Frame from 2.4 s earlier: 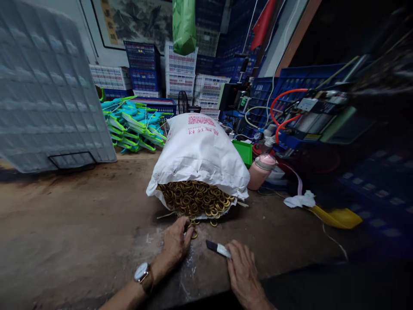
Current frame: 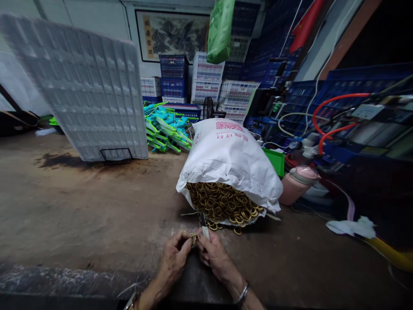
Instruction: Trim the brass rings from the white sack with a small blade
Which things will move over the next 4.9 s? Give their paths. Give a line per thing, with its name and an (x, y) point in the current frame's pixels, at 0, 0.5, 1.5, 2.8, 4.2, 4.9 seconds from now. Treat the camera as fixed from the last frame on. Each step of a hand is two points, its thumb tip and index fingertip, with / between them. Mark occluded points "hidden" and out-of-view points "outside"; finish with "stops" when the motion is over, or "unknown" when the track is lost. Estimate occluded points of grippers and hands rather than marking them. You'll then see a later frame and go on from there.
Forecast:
small blade with pale wrapped handle: (205, 231) (204, 235) (200, 247) (199, 236) (194, 236) (197, 233)
handful of brass rings: (193, 239) (192, 239) (190, 240) (183, 244) (183, 250) (180, 242)
left hand: (192, 239)/(194, 244) (197, 241)/(195, 250) (191, 243)/(189, 250) (181, 240)/(185, 250) (180, 238)/(183, 242) (188, 243)/(188, 253)
right hand: (198, 231)/(199, 237) (195, 234)/(198, 242) (208, 254)/(200, 251) (190, 234)/(190, 250) (193, 240)/(188, 244) (186, 231)/(186, 242)

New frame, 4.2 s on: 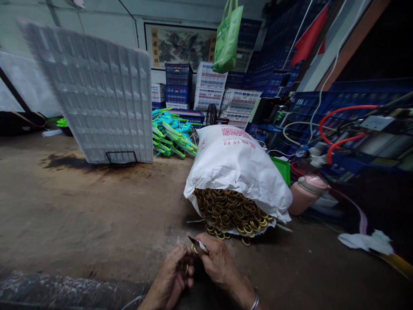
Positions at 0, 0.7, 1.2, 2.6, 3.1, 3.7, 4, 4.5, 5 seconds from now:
small blade with pale wrapped handle: (201, 245) (205, 242) (205, 247) (208, 247) (199, 247) (204, 248) (206, 250) (208, 258) (200, 266)
handful of brass rings: (190, 260) (188, 252) (190, 258) (181, 271) (175, 279) (183, 257) hidden hidden hidden
brass ring: hidden hidden hidden (198, 248) (195, 250) (191, 254) (194, 256) (199, 261) (193, 257)
left hand: (189, 247)/(192, 252) (197, 253)/(197, 263) (194, 256)/(192, 272) (183, 256)/(186, 269) (182, 253)/(183, 265) (194, 256)/(195, 264) (195, 257)/(194, 272) (196, 258)/(195, 272) (195, 257)/(192, 266)
right hand: (202, 250)/(196, 254) (195, 240)/(194, 252) (194, 249)/(196, 258) (209, 250)/(206, 244) (202, 251)/(199, 246) (193, 248)/(195, 254) (196, 252)/(199, 258) (207, 260)/(202, 263) (208, 277)/(197, 270)

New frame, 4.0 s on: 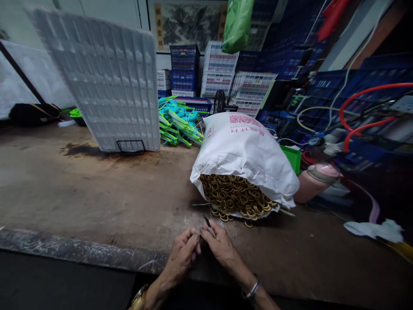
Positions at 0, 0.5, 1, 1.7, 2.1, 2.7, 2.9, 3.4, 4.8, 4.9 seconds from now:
small blade with pale wrapped handle: (210, 228) (212, 235) (205, 241) (226, 220) (216, 231) (225, 227) (223, 227) (219, 227) (207, 242) (207, 241)
brass ring: hidden hidden hidden hidden (215, 221) (212, 230) (208, 232) (205, 233) (198, 240) (198, 241)
left hand: (200, 233)/(199, 245) (201, 234)/(200, 245) (200, 232)/(198, 240) (200, 238)/(201, 246) (194, 234)/(195, 243) (205, 228)/(204, 226) (207, 230)/(206, 232) (206, 231)/(204, 238) (201, 235)/(197, 246) (200, 236)/(197, 247)
right hand: (202, 229)/(204, 235) (211, 236)/(207, 239) (211, 250)/(202, 244) (227, 221)/(227, 218) (224, 236)/(216, 228) (214, 224)/(217, 233) (212, 228)/(214, 233) (208, 227)/(210, 235) (216, 252)/(205, 240) (216, 251)/(206, 238)

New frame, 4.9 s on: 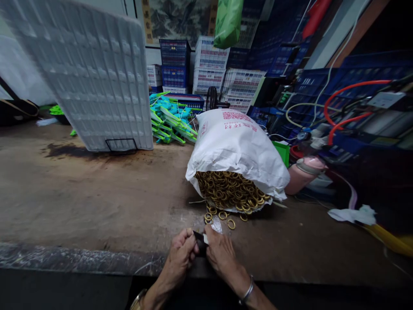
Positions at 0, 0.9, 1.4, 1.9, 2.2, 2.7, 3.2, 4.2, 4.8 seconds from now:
small blade with pale wrapped handle: (204, 238) (212, 216) (214, 220) (213, 222) (211, 223) (209, 226) (203, 235) (228, 228) (229, 229)
handful of brass rings: hidden (185, 250) (190, 235) (188, 238) hidden hidden hidden (201, 251) (206, 241)
brass ring: (208, 218) (208, 220) (201, 226) (198, 231) (196, 231) (195, 231) (193, 237) hidden hidden
brass ring: (231, 224) (231, 224) (231, 224) (231, 224) (231, 224) (231, 224) (231, 224) (220, 230) (220, 236)
left hand: (198, 234)/(195, 245) (191, 232)/(192, 234) (201, 232)/(202, 227) (200, 231)/(198, 237) (197, 231)/(197, 238) (195, 231)/(195, 240) (196, 234)/(193, 244) (209, 231)/(206, 239) (221, 235)/(221, 241)
right hand: (213, 247)/(203, 235) (215, 218)/(213, 217) (204, 222)/(203, 219) (201, 221)/(202, 227) (199, 221)/(201, 230) (204, 226)/(200, 230) (213, 242)/(203, 232) (224, 228)/(220, 228) (221, 226)/(219, 238)

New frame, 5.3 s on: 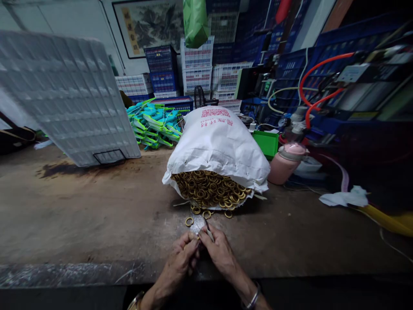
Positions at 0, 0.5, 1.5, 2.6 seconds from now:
small blade with pale wrapped handle: (210, 232) (206, 243) (209, 213) (201, 228)
handful of brass rings: (184, 245) (188, 247) (184, 260) (179, 241)
brass ring: (207, 214) (207, 214) (207, 216) (191, 230)
left hand: (198, 238)/(197, 247) (203, 240)/(199, 247) (191, 238)/(191, 242) (191, 234)/(193, 241)
right hand: (201, 231)/(200, 239) (214, 251)/(204, 246) (212, 216)/(211, 213) (192, 225)/(194, 233)

